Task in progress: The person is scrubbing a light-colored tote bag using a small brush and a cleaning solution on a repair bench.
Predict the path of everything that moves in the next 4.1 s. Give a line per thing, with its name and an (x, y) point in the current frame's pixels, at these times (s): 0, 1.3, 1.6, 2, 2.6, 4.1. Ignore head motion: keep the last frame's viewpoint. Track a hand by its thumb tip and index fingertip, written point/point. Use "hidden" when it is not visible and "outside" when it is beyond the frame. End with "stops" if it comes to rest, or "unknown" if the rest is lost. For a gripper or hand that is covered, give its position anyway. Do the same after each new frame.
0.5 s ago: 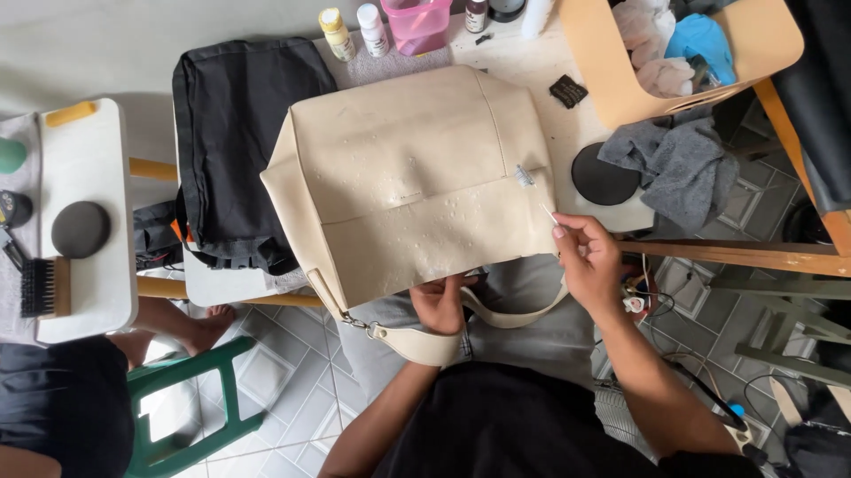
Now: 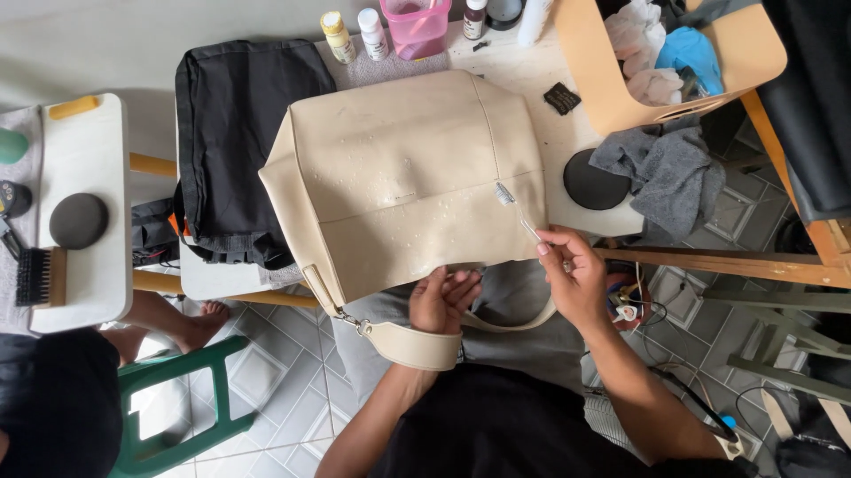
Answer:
small clear toothbrush: (524, 220) (456, 9) (522, 206) (546, 233) (507, 269) (534, 251)
left hand: (445, 264)/(450, 276) (451, 225)/(470, 202) (439, 218)/(476, 194) (442, 216)/(482, 198) (447, 221)/(485, 207) (461, 225)/(486, 211)
right hand: (541, 246)/(538, 233) (496, 3)/(498, 29) (548, 213)/(539, 196) (552, 266)/(542, 257) (543, 289)/(530, 272) (549, 289)/(532, 272)

